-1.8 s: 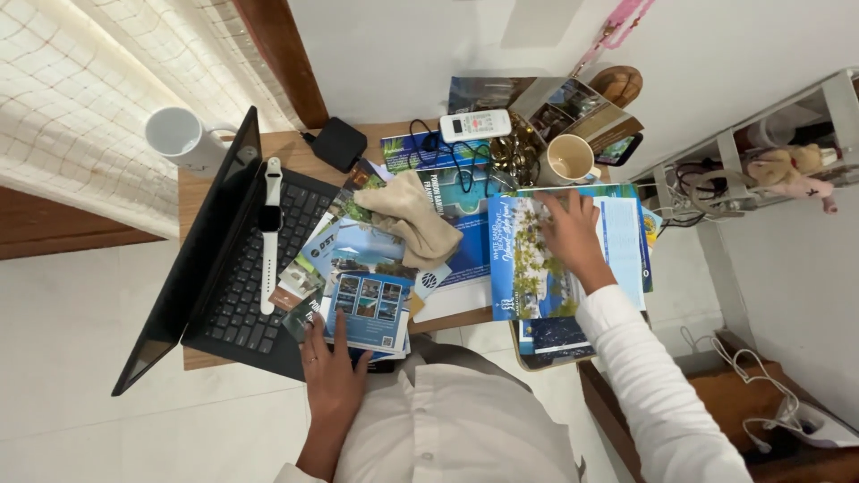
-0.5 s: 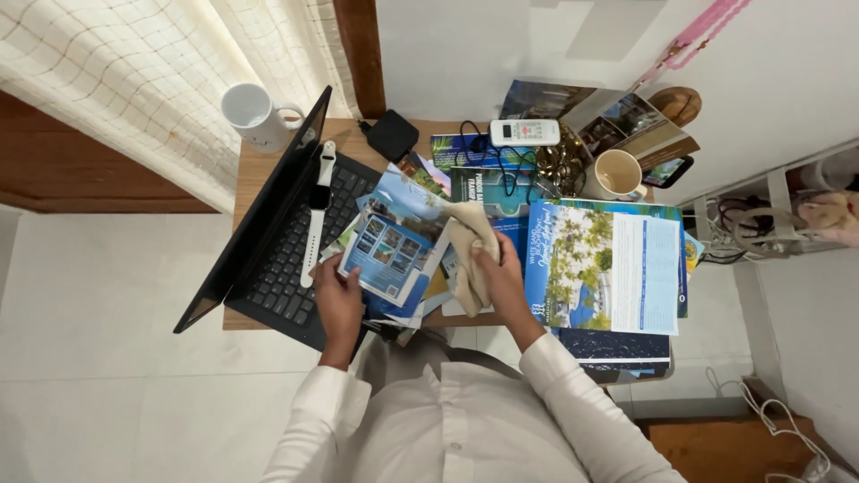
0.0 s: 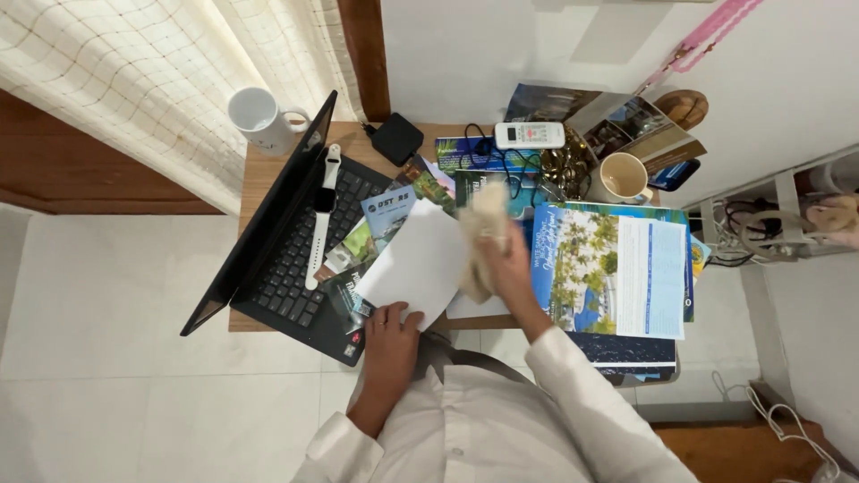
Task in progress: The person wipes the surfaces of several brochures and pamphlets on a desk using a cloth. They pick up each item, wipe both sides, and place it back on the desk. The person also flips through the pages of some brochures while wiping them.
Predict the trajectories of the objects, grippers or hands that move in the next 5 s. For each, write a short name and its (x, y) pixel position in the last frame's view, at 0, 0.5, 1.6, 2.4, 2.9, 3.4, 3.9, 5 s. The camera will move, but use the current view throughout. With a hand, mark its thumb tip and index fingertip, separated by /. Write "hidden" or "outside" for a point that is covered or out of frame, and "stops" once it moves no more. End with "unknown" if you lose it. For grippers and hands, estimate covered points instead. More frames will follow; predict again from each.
beige cloth: (483, 235) (418, 232) (414, 261) (467, 225) (432, 201) (414, 205) (410, 214) (402, 358)
blue brochure with photo grid: (413, 266) (421, 269) (428, 253) (419, 252) (416, 276) (414, 278) (415, 274) (418, 270)
left hand: (413, 328)/(419, 315) (410, 326)/(421, 312) (407, 326)/(412, 295) (390, 301)/(387, 290) (383, 319)/(385, 307) (382, 316)/(383, 302) (381, 319)/(377, 304) (363, 304)/(381, 307)
right hand: (479, 241)/(495, 216) (434, 258)/(412, 234) (433, 287)/(417, 263) (464, 237)/(479, 204) (428, 227)/(423, 207) (419, 239)/(402, 219) (415, 251)/(402, 224) (390, 353)/(372, 330)

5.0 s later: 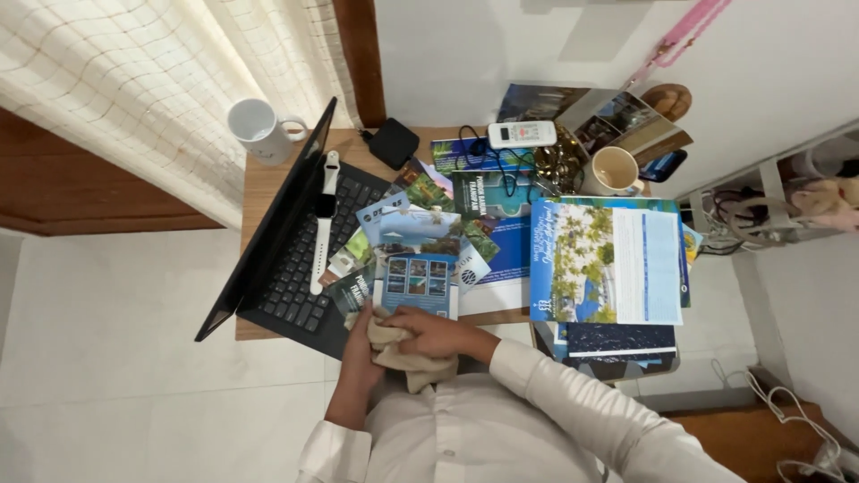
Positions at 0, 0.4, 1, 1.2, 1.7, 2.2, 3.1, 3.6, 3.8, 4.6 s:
beige cloth: (409, 354) (468, 352) (633, 329) (718, 318) (695, 250) (669, 252) (421, 216) (401, 236) (437, 207) (420, 214)
blue brochure with photo grid: (419, 268) (410, 258) (520, 247) (585, 275) (609, 229) (601, 236) stops
white and blue folded pamphlet: hidden hidden (418, 267) (418, 267) (417, 260) (412, 258) (398, 264) (412, 258) (404, 264) (429, 228)
left hand: (368, 303)/(385, 307) (393, 292)/(387, 286) (489, 318)/(487, 305) (461, 320)/(463, 309) (412, 320)/(399, 294) (410, 316)/(376, 273) (398, 300)/(370, 271) (400, 299)/(371, 270) (402, 298)/(371, 270) (387, 307)/(373, 278)
right hand: (398, 348)/(379, 328) (460, 345)/(436, 298) (647, 311)/(588, 267) (712, 287)/(667, 278) (682, 222)/(674, 222) (665, 227)/(657, 212) (422, 247)/(418, 239) (409, 264)/(402, 256) (429, 237)/(423, 228) (425, 247)/(411, 229)

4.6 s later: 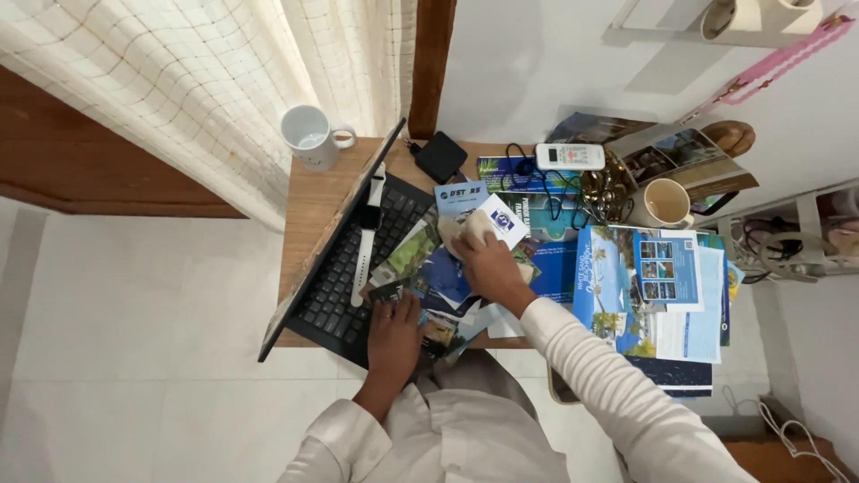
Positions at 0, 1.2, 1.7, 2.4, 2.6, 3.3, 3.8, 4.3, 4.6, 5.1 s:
beige cloth: (464, 231) (560, 286) (506, 268) (427, 276) (487, 221) (422, 286) (478, 242) (528, 327) (468, 353) (458, 263)
white and blue folded pamphlet: (475, 248) (473, 249) (471, 300) (455, 296) (458, 293) (469, 275) (474, 284) (464, 242) (481, 239) (464, 261)
left hand: (427, 323)/(415, 293) (440, 297)/(435, 292) (448, 303)/(433, 308) (396, 295)/(403, 287) (397, 293)/(406, 285) (394, 288)/(416, 286) (407, 299)/(408, 282) (420, 282)/(414, 263) (413, 281)/(415, 267) (386, 288)/(396, 282)
right hand: (466, 265)/(454, 245) (576, 274)/(580, 250) (524, 255)/(509, 252) (435, 297)/(422, 279) (470, 248)/(464, 223) (421, 311)/(412, 290) (467, 264)/(465, 251) (534, 299)/(489, 258) (473, 330)/(445, 274) (458, 288)/(467, 260)

